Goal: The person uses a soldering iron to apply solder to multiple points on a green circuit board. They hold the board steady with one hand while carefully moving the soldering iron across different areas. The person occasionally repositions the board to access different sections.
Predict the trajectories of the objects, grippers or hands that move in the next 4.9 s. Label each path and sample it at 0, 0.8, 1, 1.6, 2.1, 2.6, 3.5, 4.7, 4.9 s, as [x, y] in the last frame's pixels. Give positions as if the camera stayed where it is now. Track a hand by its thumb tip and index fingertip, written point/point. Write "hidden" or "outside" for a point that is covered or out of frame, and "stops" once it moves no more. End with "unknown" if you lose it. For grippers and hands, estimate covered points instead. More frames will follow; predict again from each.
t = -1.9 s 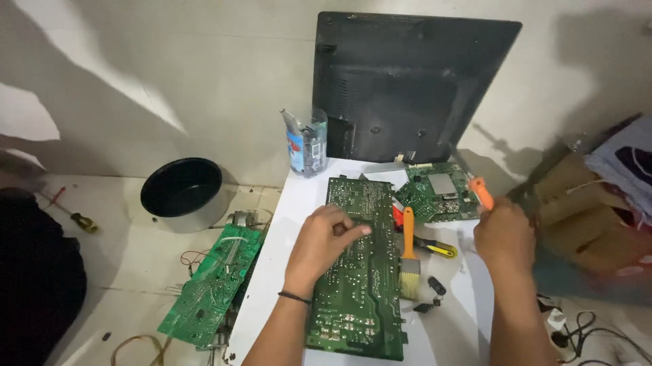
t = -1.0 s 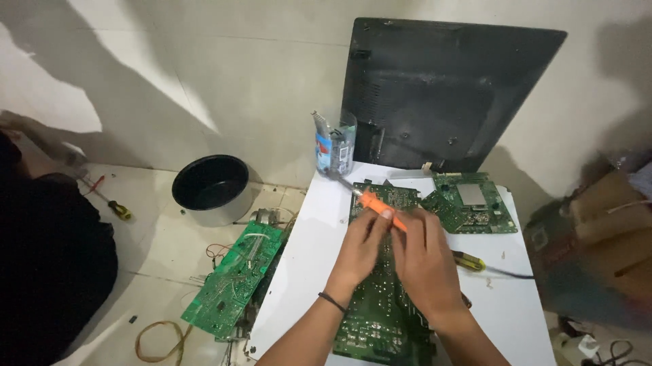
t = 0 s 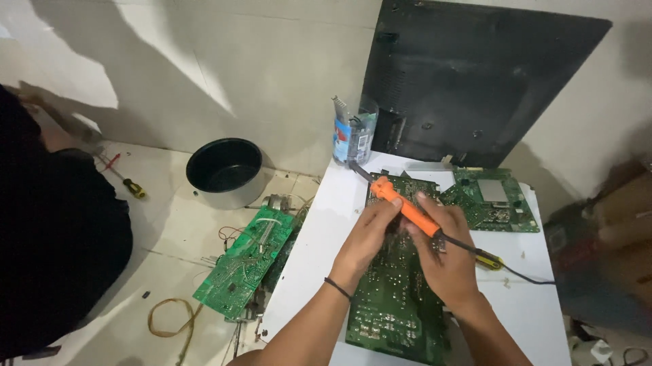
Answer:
orange-handled soldering iron: [390, 193] [528, 191] [522, 192] [478, 218] [455, 223] [452, 221] [451, 222] [457, 224] [448, 229]
left hand: [400, 199]/[405, 227] [397, 254]/[387, 250] [391, 245]/[388, 247] [384, 266]/[380, 251] [383, 266]/[380, 252] [380, 265]/[381, 254] [382, 265]/[382, 254] [386, 260]/[382, 244] [382, 254]/[380, 242]
right hand: [414, 229]/[423, 197] [552, 195]/[549, 203] [552, 195]/[530, 194] [487, 205]/[481, 217] [461, 215]/[456, 228] [458, 213]/[452, 225] [457, 214]/[452, 231] [463, 213]/[457, 225] [453, 215]/[450, 228]

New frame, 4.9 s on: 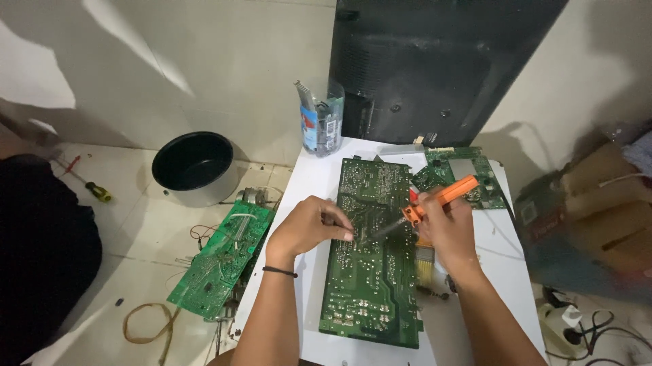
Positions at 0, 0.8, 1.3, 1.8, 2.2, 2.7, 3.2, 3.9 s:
orange-handled soldering iron: [419, 211] [412, 215] [412, 215] [413, 215] [434, 201] [476, 181] [481, 182] [490, 180]
left hand: [354, 241]/[351, 230] [357, 229]/[354, 223] [355, 228]/[355, 224] [353, 227]/[354, 222] [341, 202]/[342, 195] [317, 207]/[308, 199] [314, 211]/[308, 202] [326, 198]/[328, 200]
right hand: [423, 197]/[421, 210] [416, 201]/[411, 210] [417, 200]/[411, 210] [417, 202]/[411, 210] [440, 191]/[436, 198] [499, 180]/[482, 176] [504, 183]/[487, 179] [509, 181]/[496, 178]

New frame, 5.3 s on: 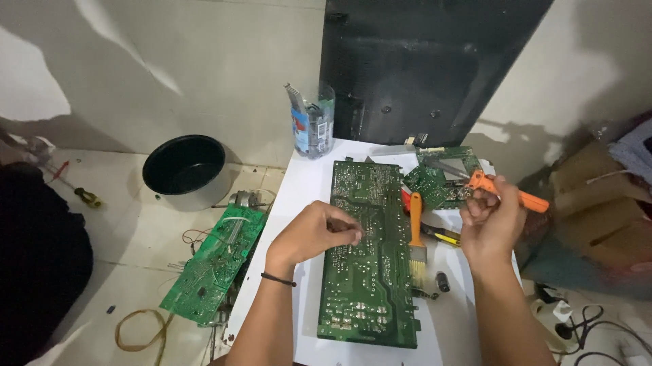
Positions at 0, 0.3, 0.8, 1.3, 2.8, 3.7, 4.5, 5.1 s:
orange-handled soldering iron: [484, 182] [472, 194] [443, 209] [427, 212] [406, 218] stops
left hand: [358, 238]/[364, 234] [356, 234]/[360, 231] [351, 234]/[352, 227] [342, 231]/[345, 225] [342, 237]/[343, 227] stops
right hand: [499, 176]/[492, 191] [488, 181]/[481, 192] [449, 187]/[452, 195] [430, 195]/[433, 203] [412, 197]/[410, 209] [413, 197]/[412, 214] stops

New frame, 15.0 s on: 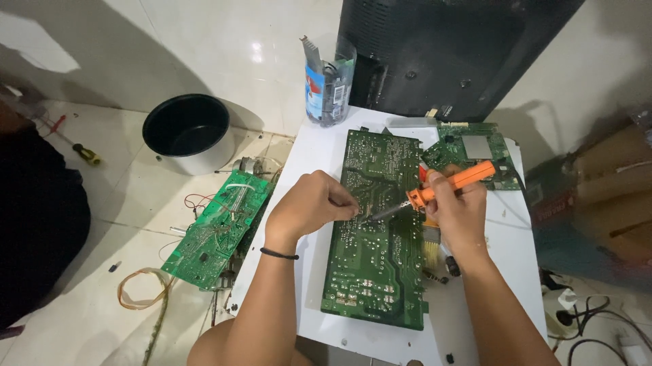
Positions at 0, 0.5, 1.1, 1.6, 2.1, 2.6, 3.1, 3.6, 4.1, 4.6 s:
orange-handled soldering iron: [423, 196] [424, 196] [441, 185] [466, 178] [471, 175] [468, 176] stops
right hand: [433, 175]/[431, 184] [435, 176]/[433, 185] [457, 166]/[456, 178] [481, 165]/[478, 175] [488, 161]/[483, 170] [482, 163]/[478, 171] [481, 164]/[476, 172] [479, 165]/[474, 173] [480, 164]/[486, 186] [478, 165]/[473, 171]

